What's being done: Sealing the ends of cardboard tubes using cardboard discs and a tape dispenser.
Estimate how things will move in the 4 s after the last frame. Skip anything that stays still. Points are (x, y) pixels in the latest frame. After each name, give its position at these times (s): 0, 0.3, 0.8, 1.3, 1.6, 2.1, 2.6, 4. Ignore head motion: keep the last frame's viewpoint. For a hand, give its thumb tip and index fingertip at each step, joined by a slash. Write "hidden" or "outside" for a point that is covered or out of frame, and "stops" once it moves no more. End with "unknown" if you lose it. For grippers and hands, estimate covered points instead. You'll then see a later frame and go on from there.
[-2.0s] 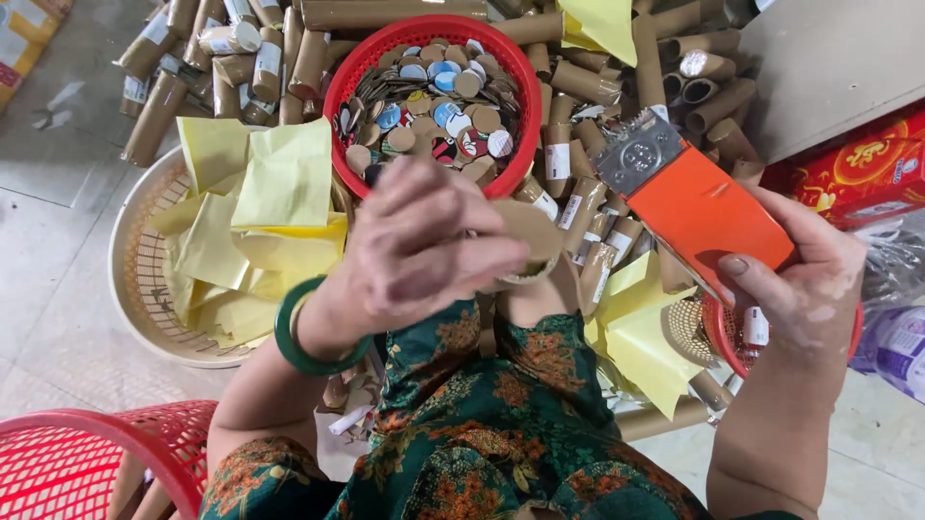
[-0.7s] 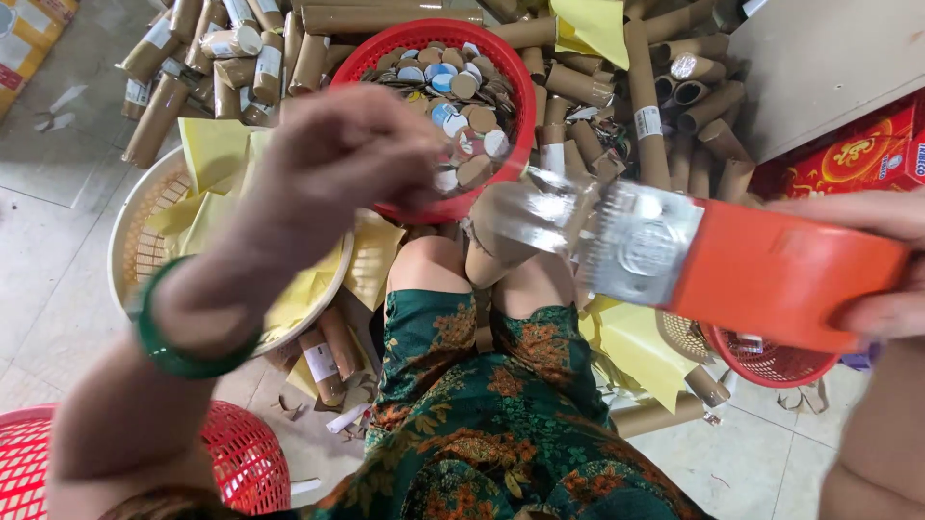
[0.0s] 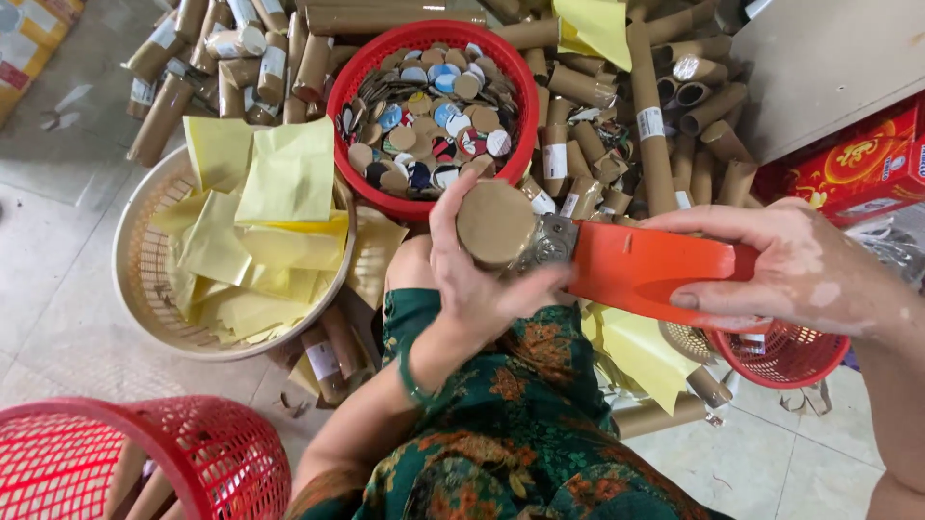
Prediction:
orange tape dispenser: (643, 269) (653, 252) (722, 203) (817, 187) (643, 228) (622, 258) (623, 206) (720, 183)
long cardboard tube: (494, 253) (494, 263) (502, 255) (502, 255) (487, 261) (481, 240) (500, 223) (264, 59)
brown cardboard disc: (496, 221) (498, 236) (508, 226) (508, 226) (508, 226) (484, 209) (503, 188) hidden
left hand: (524, 237)/(482, 169) (526, 270)/(501, 186) (487, 121)/(527, 104) (305, 179)/(315, 191) (440, 239)/(443, 219) (519, 197)/(495, 162) (543, 229)/(487, 148) (387, 54)/outside
right hand: (678, 301)/(649, 248) (693, 312)/(668, 253) (826, 292)/(788, 148) (804, 237)/(760, 162) (702, 239)/(658, 192) (648, 297)/(619, 249) (633, 268)/(628, 220) (728, 206)/(758, 178)

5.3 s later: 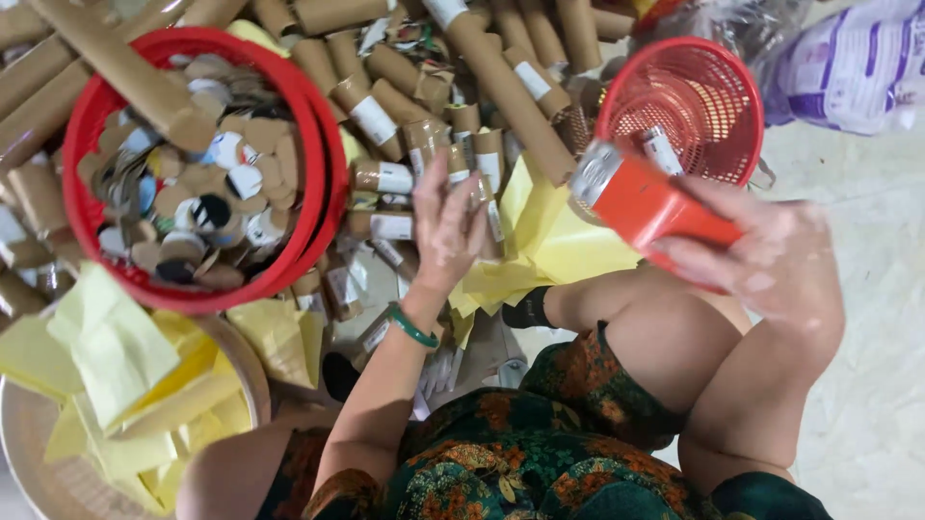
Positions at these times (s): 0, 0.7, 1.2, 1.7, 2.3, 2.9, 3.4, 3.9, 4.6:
orange tape dispenser: (650, 207) (657, 214) (626, 176) (492, 150) (390, 205) (370, 230) (370, 198) (379, 201) (422, 232)
long cardboard tube with white label: (499, 84) (477, 69) (433, 90) outside (237, 436) outside (283, 481) stops
left hand: (478, 200)/(467, 171) (524, 153)/(548, 132) (390, 143)/(410, 63) outside (342, 400)/(223, 358) (441, 477)/(365, 413) (235, 230)/(219, 210) (250, 198)/(219, 172) outside/(15, 386)
right hand: (667, 245)/(687, 190) (652, 253)/(663, 192) (627, 221)/(650, 158) (513, 179)/(529, 122) (406, 226)/(399, 172) (413, 261)/(402, 195) (411, 230)/(400, 170) (411, 226)/(402, 169) (467, 273)/(460, 203)

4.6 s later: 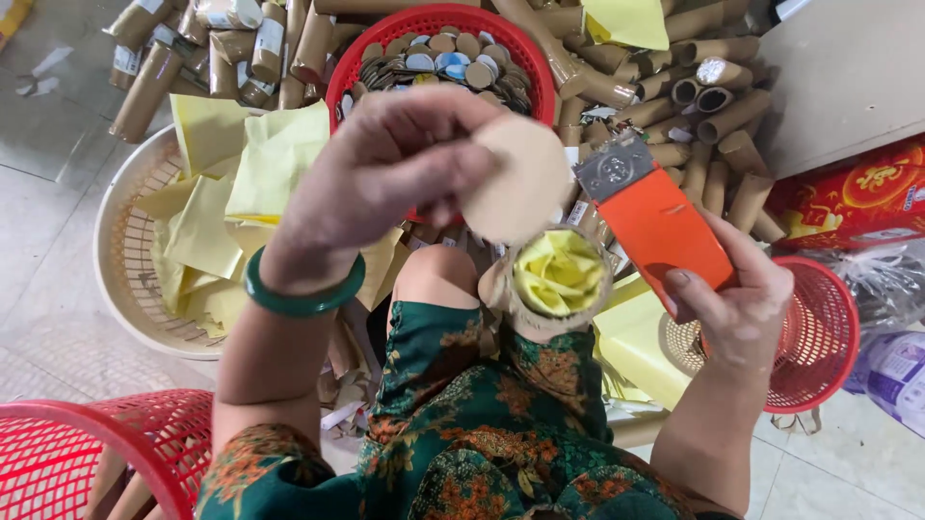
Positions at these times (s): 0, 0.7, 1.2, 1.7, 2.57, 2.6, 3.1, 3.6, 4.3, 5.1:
orange tape dispenser: (653, 224) (752, 250) (778, 265) (773, 245) (767, 219) (781, 211) (761, 216) (728, 244) (692, 276) (709, 89)
long cardboard tube with white label: (538, 293) (538, 293) (538, 293) (538, 293) (532, 286) (530, 289) (530, 310) (530, 310) (534, 303) (560, 182)
brown cardboard disc: (513, 179) (545, 273) (561, 269) (561, 269) (543, 235) (540, 242) (551, 259) (551, 259) (537, 250) (594, 72)
left hand: (461, 124)/(489, 117) (526, 231)/(550, 209) (631, 169)/(645, 178) (435, 238)/(446, 237) (528, 307)/(554, 200) (518, 311)/(556, 201) (555, 151)/(580, 154) (430, 244)/(438, 239) (579, 238)/(571, 201) (578, 197)/(535, 129)
right hand: (670, 271)/(699, 220) (810, 346)/(828, 261) (900, 409)/(891, 231) unknown

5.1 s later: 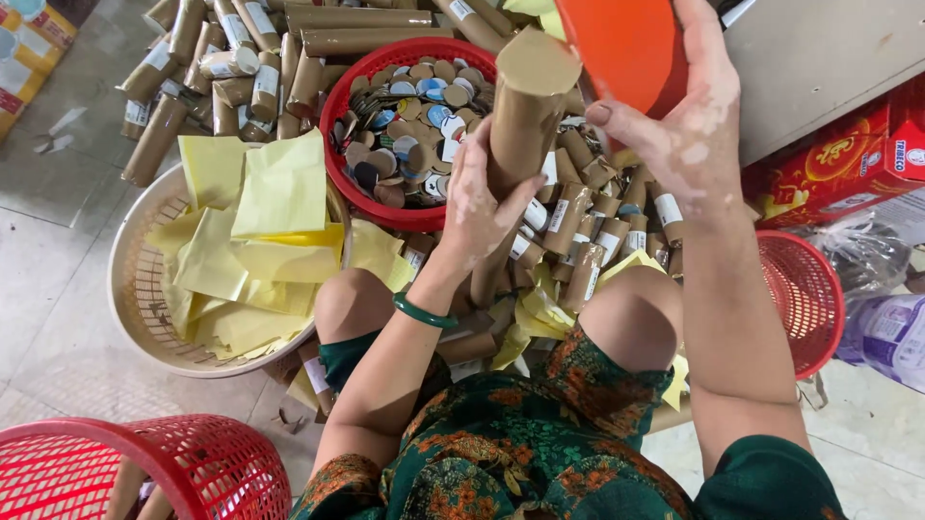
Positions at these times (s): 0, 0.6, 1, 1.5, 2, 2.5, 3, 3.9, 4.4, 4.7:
orange tape dispenser: (624, 58) (708, 87) (695, 113) (652, 126) (645, 122) (602, 109) (579, 139) (601, 131) (625, 150) (641, 144)
long cardboard tube with white label: (513, 159) (344, 22) (433, 60) (503, 164) (501, 157) (473, 182) (443, 205) stops
brown cardboard disc: (538, 64) (449, 146) (392, 198) hidden hidden hidden hidden hidden hidden hidden
brown cardboard disc: hidden hidden hidden hidden hidden hidden hidden (489, 172) (476, 196) (466, 185)
left hand: (537, 177)/(490, 119) (318, 91)/(299, 5) outside (517, 118)/(511, 89) (509, 244)/(486, 182) (514, 269)/(486, 200) (425, 144)/(410, 114) (439, 200)/(475, 109) (444, 240)/(487, 138) (451, 41)/(490, 14)
right hand: (589, 107)/outside (708, 112)/(763, 56) (699, 132)/(749, 83) (648, 151)/(692, 98) (644, 123)/(687, 70) (603, 151)/(636, 100) (590, 172)/(614, 112) (609, 188)/(640, 115) (647, 230)/(682, 123) (685, 261)/(733, 107)

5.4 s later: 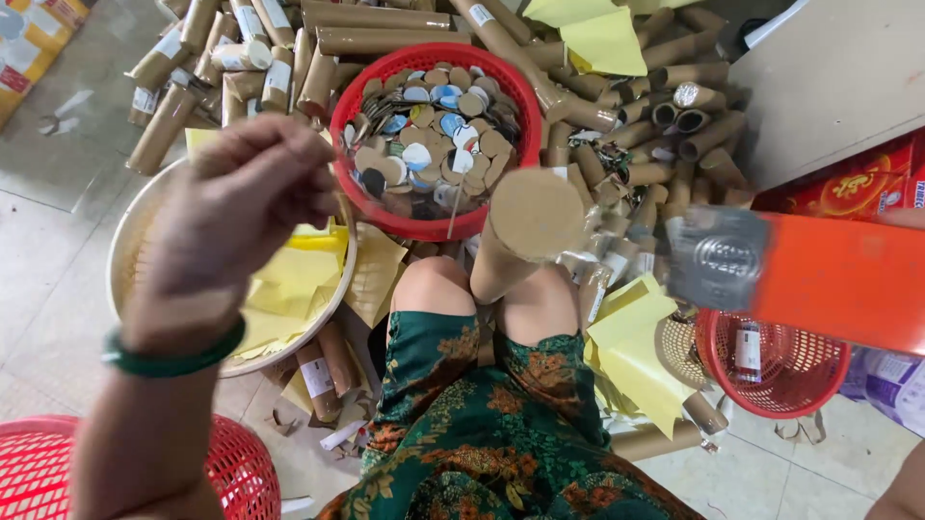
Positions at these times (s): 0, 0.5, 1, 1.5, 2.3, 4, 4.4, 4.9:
orange tape dispenser: (802, 274) (684, 261) (721, 184) (670, 163) (652, 231) (612, 242) (606, 247) (614, 250)
long cardboard tube with white label: (509, 253) (491, 265) (482, 250) (483, 276) (484, 266) hidden hidden hidden
brown cardboard disc: (538, 212) (505, 216) (481, 199) (492, 222) (487, 206) hidden hidden hidden
left hand: (312, 151)/(325, 164) (497, 247)/(438, 153) (490, 276)/(493, 187) (461, 99)/(484, 100) (479, 196)/(472, 143) unknown
right hand: (792, 341)/(749, 191) (756, 319)/(689, 212) (746, 280)/(741, 158) (790, 278)/(757, 88) (711, 271)/(651, 184) (611, 277)/(628, 224) (603, 283)/(619, 227) (611, 293)/(626, 233)

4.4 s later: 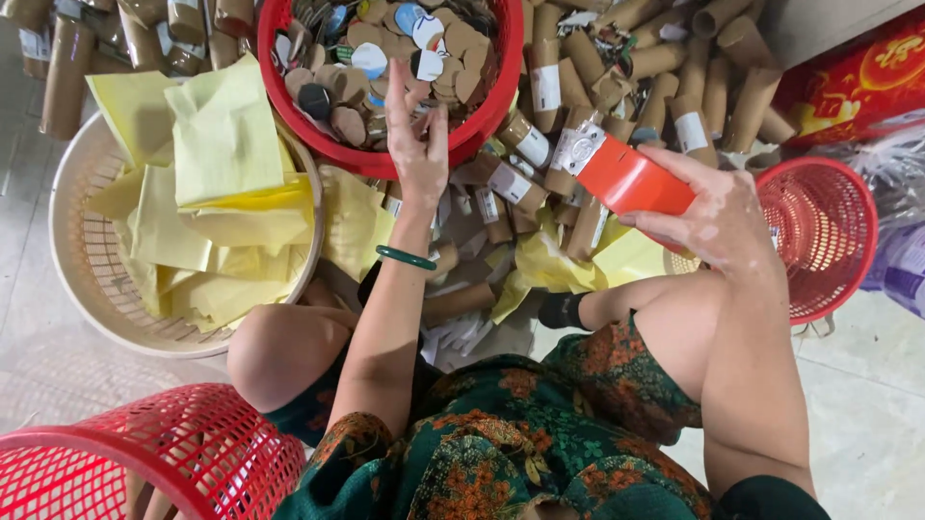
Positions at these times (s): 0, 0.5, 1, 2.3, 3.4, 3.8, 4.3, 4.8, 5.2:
orange tape dispenser: (627, 176) (637, 179) (637, 171) (554, 209) (549, 228) (540, 233) (527, 231) (547, 237) (532, 239)
short cardboard tube: (506, 181) (506, 181) (507, 181) (461, 224) (461, 224) (461, 224) (465, 222) (470, 233) hidden
left hand: (440, 109)/(391, 62) (486, 182)/(476, 159) (496, 201)/(499, 169) (408, 121)/(416, 105) (450, 212)/(441, 203) (451, 216)/(445, 204) (463, 208)/(462, 205) (454, 201)/(462, 203) (453, 203)/(463, 201)
right hand: (624, 222)/(645, 149) (633, 232)/(652, 156) (637, 230)/(657, 154) (579, 245)/(566, 193) (567, 256)/(563, 213) (559, 262)/(554, 220) (555, 266)/(546, 215) (577, 264)/(565, 214) (555, 275)/(548, 224)

